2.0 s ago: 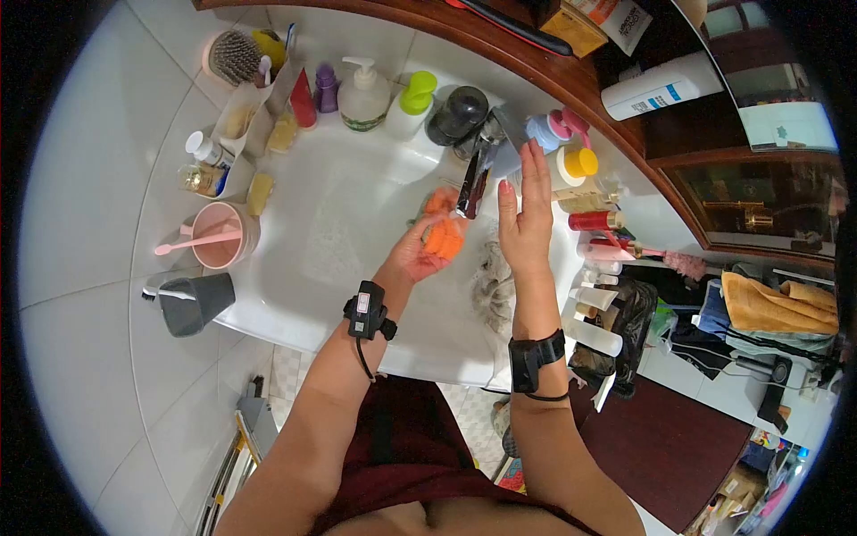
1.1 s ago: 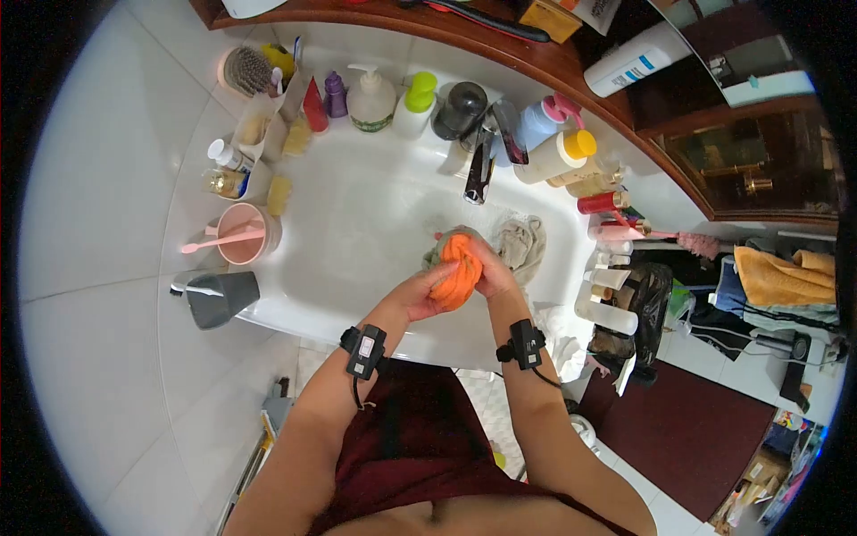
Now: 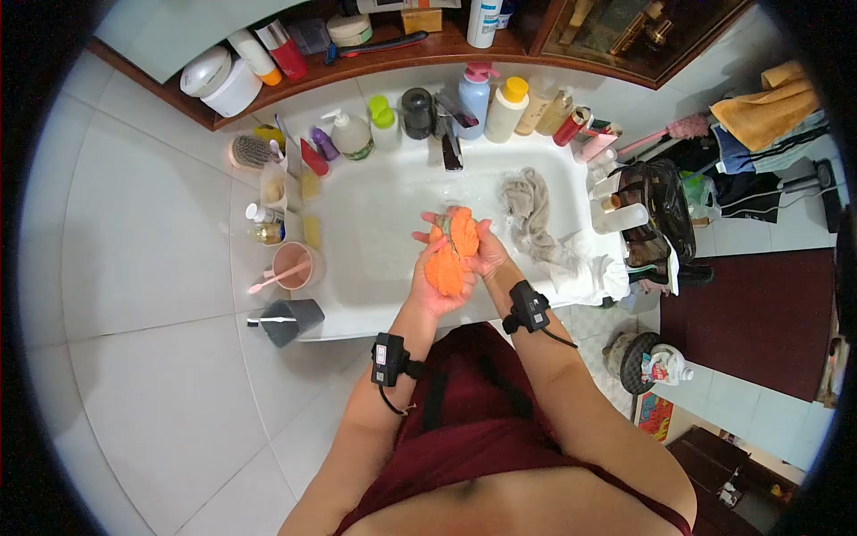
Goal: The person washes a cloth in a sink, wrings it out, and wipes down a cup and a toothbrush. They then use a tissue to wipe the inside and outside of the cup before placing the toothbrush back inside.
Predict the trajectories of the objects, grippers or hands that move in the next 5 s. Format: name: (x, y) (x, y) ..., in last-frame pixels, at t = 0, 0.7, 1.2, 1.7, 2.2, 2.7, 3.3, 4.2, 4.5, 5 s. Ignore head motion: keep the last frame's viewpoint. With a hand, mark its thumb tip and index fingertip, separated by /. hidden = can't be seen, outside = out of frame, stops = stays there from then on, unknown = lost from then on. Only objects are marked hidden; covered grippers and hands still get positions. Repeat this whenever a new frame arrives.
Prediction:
orange and green cloth: (450, 252) (435, 223) (452, 240) (449, 250) (432, 256) (418, 261) (363, 303) (365, 301) (351, 312) (351, 312)
light gray cloth: (536, 233) (536, 233) (536, 233) (536, 233) (536, 233) (536, 233) (536, 233) (536, 233) (536, 233) (524, 217)
left hand: (441, 235)/(464, 235) (463, 257)/(452, 251) (454, 243)/(476, 254) (469, 254)/(468, 246) (469, 262)/(456, 254) (422, 277)/(400, 255) (357, 311)/(332, 283) (375, 315)/(359, 290) (404, 291)/(401, 275) (441, 256)/(442, 250)
right hand: (484, 216)/(440, 209) (430, 219)/(438, 224) (513, 190)/(439, 183) (427, 220)/(438, 218) (441, 234)/(441, 228) (435, 229)/(431, 233) (371, 346)/(376, 336) (415, 324)/(415, 324) (446, 287)/(440, 286) (511, 211)/(533, 192)

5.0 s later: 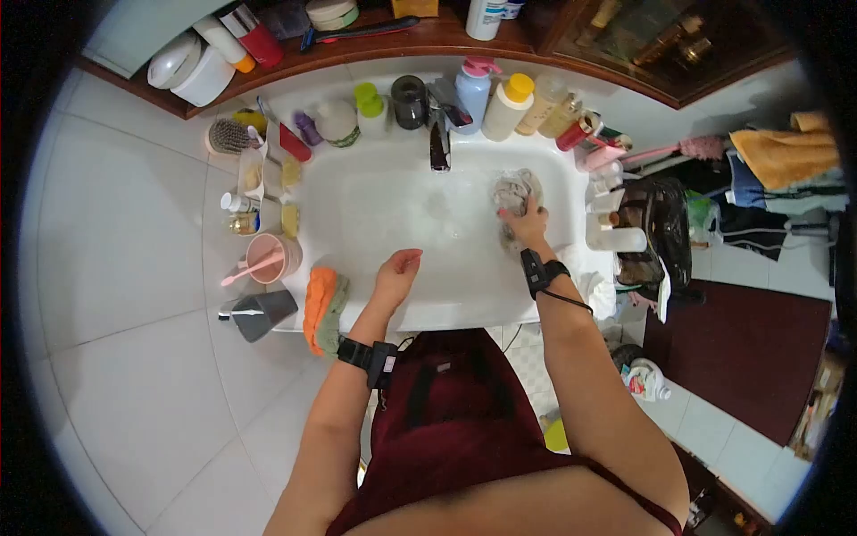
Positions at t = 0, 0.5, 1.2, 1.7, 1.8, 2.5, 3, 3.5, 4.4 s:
light gray cloth: (516, 192) (438, 217) (385, 220) (402, 229) (399, 229) (401, 238) (411, 246) (421, 244) (437, 192)
light gray cloth: (514, 221) (453, 229) (486, 209) (466, 215) (456, 210) (472, 218) (469, 228) (489, 251) (453, 226)
left hand: (418, 260)/(420, 252) (426, 247)/(410, 235) (376, 225)/(367, 222) (406, 241)/(392, 237) (408, 243)/(393, 239) (411, 248)/(395, 245) (409, 251)/(405, 250) (413, 235)/(418, 235) (430, 186)/(447, 190)
right hand: (501, 214)/(526, 196) (457, 214)/(454, 215) (507, 206)/(518, 199) (462, 225)/(465, 216) (447, 219)/(448, 213) (440, 218)/(440, 216) (478, 228)/(478, 229) (487, 231)/(492, 221) (428, 198)/(437, 195)

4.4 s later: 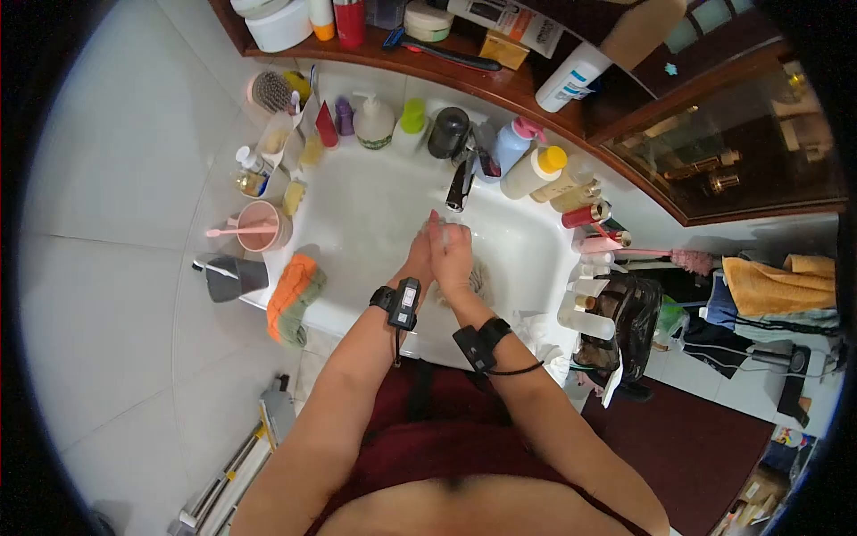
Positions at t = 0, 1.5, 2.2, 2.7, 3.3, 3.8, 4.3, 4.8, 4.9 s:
light gray cloth: (441, 225) (437, 204) (441, 217) (440, 212) (430, 210) (426, 206) (432, 216) stops
left hand: (437, 218)/(449, 226) (425, 189)/(451, 194) (425, 203)/(446, 208) (410, 187)/(428, 188) (418, 208)/(442, 207) (411, 199)/(431, 197) (425, 193)/(438, 198) (406, 201)/(425, 206) (401, 203)/(411, 205)
right hand: (434, 229)/(442, 230) (425, 209)/(437, 200) (438, 199)/(447, 205) (461, 210)/(463, 201) (435, 210)/(438, 207) (425, 218)/(430, 201) (441, 202)/(452, 196) (467, 199)/(459, 202) (464, 208)/(462, 203)

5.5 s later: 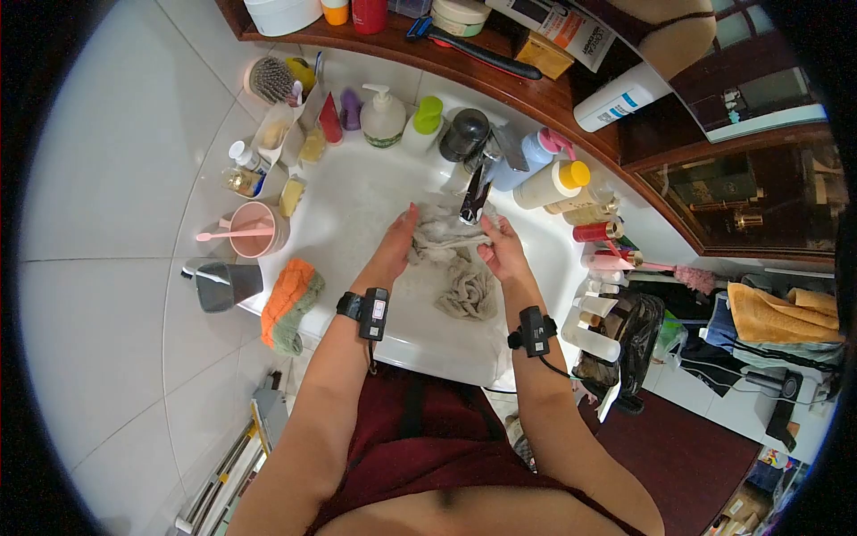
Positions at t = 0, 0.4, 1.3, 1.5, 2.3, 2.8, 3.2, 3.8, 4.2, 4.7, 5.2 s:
light gray cloth: (447, 232) (450, 225) (470, 247) (467, 236) (474, 242) (457, 246) (454, 247) (449, 244) (451, 238) (445, 240) (458, 245)
left hand: (411, 206)/(420, 211) (408, 202)/(408, 204) (464, 252)/(456, 238) (445, 242)/(437, 233) (423, 223)/(422, 212) (431, 228)/(443, 233) (435, 205)/(450, 215) (430, 204)/(447, 212) (437, 215)/(455, 221) (427, 207)/(445, 214) (440, 212)/(452, 220)
right hand: (485, 218)/(484, 214) (483, 223)/(487, 211) (496, 223)/(488, 211) (500, 220)/(493, 210) (494, 227)/(482, 228) (460, 235)/(469, 220) (455, 217)/(465, 214) (460, 222)/(465, 219) (448, 214)/(460, 216) (455, 223)/(467, 212) (473, 252)/(468, 229)

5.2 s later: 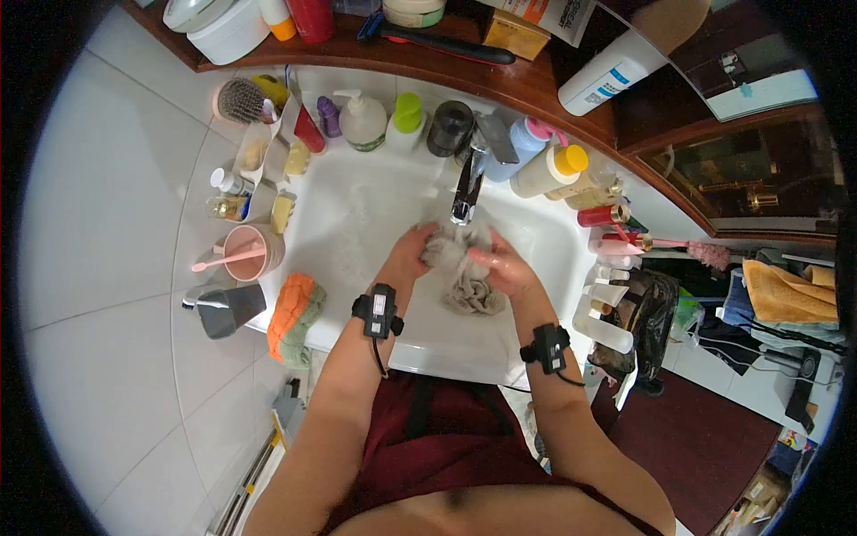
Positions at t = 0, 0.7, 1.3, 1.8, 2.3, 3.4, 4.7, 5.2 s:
light gray cloth: (454, 245) (450, 239) (451, 236) (461, 256) (446, 255) (404, 337) (398, 300) (346, 353)
left hand: (433, 212)/(447, 218) (432, 234)/(448, 229) (465, 248)/(467, 241) (463, 244)/(478, 238) (462, 290)/(458, 281) (405, 335)/(420, 341) (402, 330)/(393, 312) (328, 366)/(334, 347)
right hand: (468, 253)/(462, 229) (482, 224)/(452, 219) (459, 208)/(456, 200) (503, 220)/(449, 214) (436, 257)/(443, 246) (462, 335)/(435, 337) (390, 272)/(400, 271) (366, 354)/(368, 332)

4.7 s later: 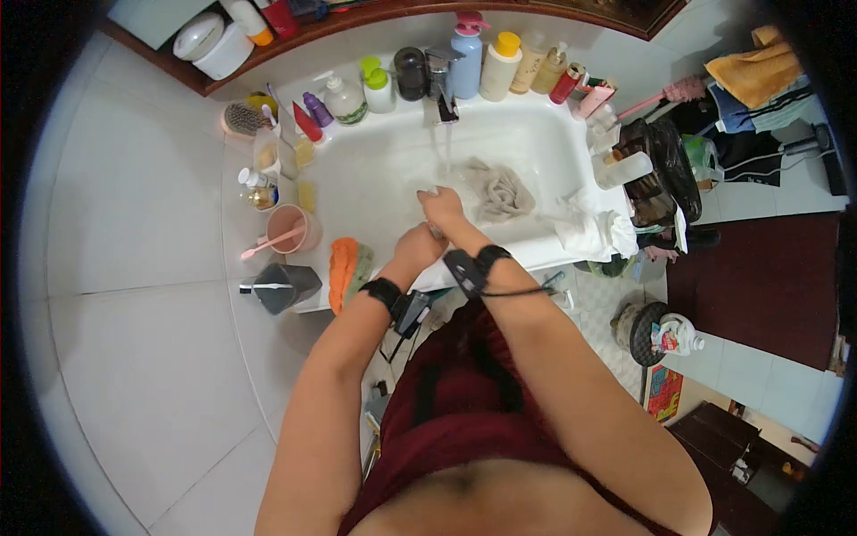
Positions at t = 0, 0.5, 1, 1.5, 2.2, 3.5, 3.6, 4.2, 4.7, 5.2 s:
light gray cloth: (434, 221) (401, 277) (378, 294) (387, 268) (385, 246) stops
light gray cloth: (499, 192) (499, 192) (499, 192) (499, 192) (481, 166) (460, 181) (449, 190) (448, 177) (461, 178) (465, 195)
left hand: (448, 242)/(435, 235) (389, 281)/(391, 273) (349, 276)/(347, 266) (391, 299)/(385, 281) (447, 213)/(444, 208) (432, 187)/(419, 197) (425, 193)/(406, 198) (414, 188)/(432, 182) (423, 183)/(403, 192) (445, 214)/(437, 208)
right hand: (415, 192)/(425, 195) (420, 259)/(416, 246) (407, 317)/(406, 300) (400, 324)/(408, 314) (466, 220)/(464, 185) (477, 186)/(487, 161) (475, 219)/(468, 188) (429, 183)/(436, 186) (494, 167)/(499, 154) (490, 198)/(486, 189)

